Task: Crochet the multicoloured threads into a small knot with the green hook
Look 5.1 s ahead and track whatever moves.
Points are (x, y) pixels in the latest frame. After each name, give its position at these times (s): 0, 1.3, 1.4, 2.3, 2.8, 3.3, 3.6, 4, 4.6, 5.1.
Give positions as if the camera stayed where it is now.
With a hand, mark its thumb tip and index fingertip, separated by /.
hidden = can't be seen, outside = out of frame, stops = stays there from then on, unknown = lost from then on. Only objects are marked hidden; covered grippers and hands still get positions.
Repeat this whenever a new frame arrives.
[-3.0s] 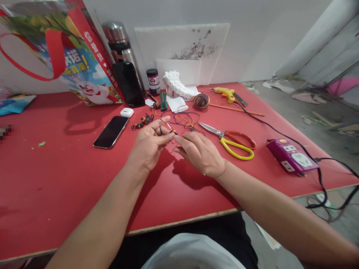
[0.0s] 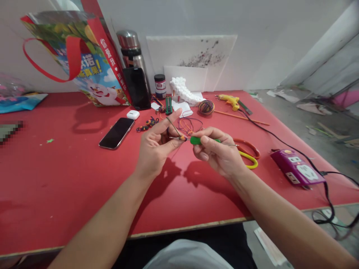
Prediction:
green-handled crochet hook: (206, 141) (202, 136) (202, 137) (202, 146) (213, 142) (219, 141) (223, 142) (225, 141) (203, 139) (203, 139)
multicoloured thread with small crocheted knot: (183, 138) (185, 134) (184, 134) (183, 135) (182, 136) (184, 141) (186, 143) (187, 146) (186, 136) (186, 136)
left hand: (190, 139)/(184, 115) (191, 137)/(182, 114) (191, 137)/(182, 114) (192, 140)/(182, 118) (188, 142)/(179, 118) (190, 146)/(185, 119) (192, 149)/(188, 122) (195, 153)/(191, 123) (195, 143)/(186, 116) (196, 139)/(185, 116)
right hand: (201, 138)/(198, 137) (200, 132)/(193, 129) (199, 135)/(192, 130) (191, 146)/(183, 136) (203, 140)/(192, 135) (210, 138)/(202, 136) (212, 138)/(206, 137) (216, 137)/(209, 139) (201, 132)/(193, 131) (203, 133)/(195, 133)

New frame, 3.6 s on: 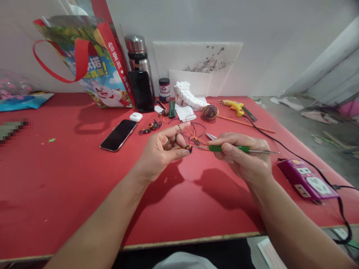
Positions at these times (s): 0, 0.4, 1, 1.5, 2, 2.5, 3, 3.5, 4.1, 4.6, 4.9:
green-handled crochet hook: (230, 149) (232, 149) (208, 146) (209, 146) (209, 143) (205, 143) (206, 144) (208, 145) (210, 144) (208, 145) (206, 150)
multicoloured thread with small crocheted knot: (190, 149) (191, 152) (191, 141) (190, 141) (192, 138) (188, 139) (187, 138) (188, 139) (190, 139) (188, 140) (187, 142)
left hand: (197, 155)/(193, 127) (200, 159)/(196, 127) (200, 149)/(191, 120) (201, 145)/(190, 120) (200, 146)/(190, 120) (197, 143)/(186, 124) (194, 142)/(184, 123) (195, 143)/(184, 123) (196, 144)/(184, 122) (197, 145)/(186, 124) (198, 146)/(186, 123)
right hand: (219, 145)/(212, 144) (223, 144)/(214, 145) (207, 138)/(198, 136) (209, 140)/(200, 139) (207, 136)/(199, 133) (203, 137)/(196, 135) (204, 137)/(193, 135) (207, 138)/(194, 138) (209, 136)/(197, 138) (205, 138)/(195, 137) (203, 142)/(193, 140)

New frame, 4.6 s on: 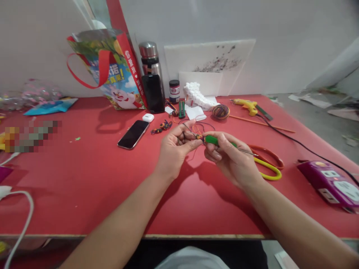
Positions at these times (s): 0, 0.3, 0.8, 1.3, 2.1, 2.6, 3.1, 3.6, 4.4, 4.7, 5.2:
green-handled crochet hook: (220, 142) (218, 147) (214, 148) (215, 143) (226, 146) (234, 146) (237, 146) (238, 147) (237, 148) (232, 153) (221, 159)
multicoloured thread with small crocheted knot: (199, 137) (199, 139) (199, 138) (200, 138) (207, 147) (209, 156) (208, 155) (208, 156) (205, 155) (201, 153) (198, 145)
left hand: (208, 142)/(197, 122) (210, 143)/(197, 121) (207, 143)/(198, 125) (205, 142)/(197, 120) (213, 152)/(211, 123) (213, 162)/(223, 137) (210, 160)/(215, 133) (211, 161)/(217, 136) (205, 158)/(209, 135) (201, 156)/(202, 134) (203, 149)/(199, 133)
right hand: (217, 134)/(206, 134) (214, 139)/(204, 137) (210, 144)/(203, 137) (214, 134)/(205, 134) (217, 125)/(214, 142) (233, 119)/(224, 148) (231, 122)/(224, 144) (234, 123)/(227, 147) (225, 135)/(219, 148) (217, 142)/(216, 158) (206, 161)/(200, 153)

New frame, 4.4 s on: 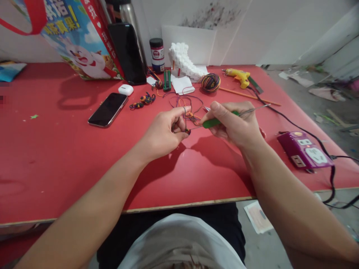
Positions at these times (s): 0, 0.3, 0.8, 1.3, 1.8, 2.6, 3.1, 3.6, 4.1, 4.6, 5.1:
green-handled crochet hook: (221, 119) (215, 125) (202, 132) (187, 135) (201, 135) (224, 117) (223, 118) (213, 113) (209, 112) (208, 112) (205, 113)
multicoloured thread with small crocheted knot: (187, 132) (184, 130) (179, 119) (176, 111) (179, 115) (186, 127) (192, 121) (185, 114) stops
left hand: (187, 134)/(193, 109) (184, 132)/(186, 109) (185, 124)/(182, 107) (177, 115)/(178, 94) (178, 116)/(185, 93) (188, 128)/(200, 108) (195, 125)/(196, 103) (188, 116)/(187, 97) (185, 115)/(184, 92) (185, 112)/(183, 88) (188, 119)/(180, 89)
right hand: (208, 102)/(202, 121) (198, 112)/(198, 133) (186, 135)/(179, 127) (179, 130)/(169, 116) (187, 130)/(178, 124) (205, 113)/(205, 118) (208, 110)/(201, 117) (204, 103)/(196, 108) (200, 108)/(194, 104) (201, 104)/(193, 105) (200, 107)/(190, 108)

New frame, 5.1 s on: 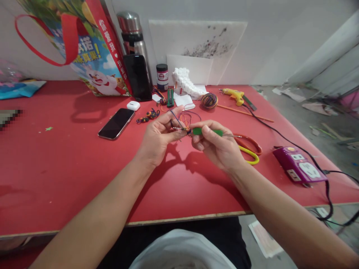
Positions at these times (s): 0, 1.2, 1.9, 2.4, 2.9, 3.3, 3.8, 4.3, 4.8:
green-handled crochet hook: (207, 132) (208, 129) (205, 132) (204, 132) (200, 138) (200, 143) (208, 138) (219, 137) (225, 136)
left hand: (192, 136)/(185, 110) (189, 129)/(183, 110) (191, 128)/(182, 103) (192, 128)/(175, 100) (192, 133)/(177, 103) (200, 133)/(177, 101) (193, 136)/(182, 101) (192, 138)/(184, 103) (191, 145)/(190, 107)
right hand: (202, 127)/(194, 127) (204, 122)/(195, 124) (201, 125)/(193, 122) (200, 125)/(191, 122) (194, 138)/(184, 128) (191, 139)/(183, 127) (200, 136)/(188, 128) (209, 132)/(198, 131) (212, 130)/(205, 133)

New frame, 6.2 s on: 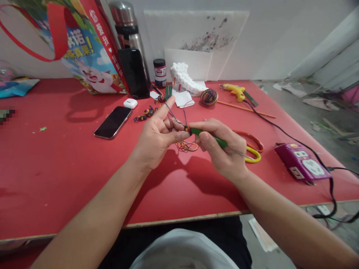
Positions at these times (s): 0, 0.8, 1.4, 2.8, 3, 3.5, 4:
green-handled crochet hook: (209, 137) (227, 135) (231, 132) (213, 133) stops
multicoloured thread with small crocheted knot: (187, 130) (187, 134) (192, 142) (189, 125) (190, 125) (190, 125) (185, 122)
left hand: (196, 135)/(179, 94) (196, 142)/(186, 97) (199, 145)/(199, 102) (198, 127)/(172, 85) (196, 126)/(174, 86) (191, 123)/(172, 90) (183, 117)/(166, 86)
right hand: (201, 134)/(189, 127) (213, 130)/(203, 131) (219, 127)/(211, 133) (206, 127)/(192, 128) (208, 124)/(197, 124) (209, 124)/(198, 123) (207, 128)/(198, 123)

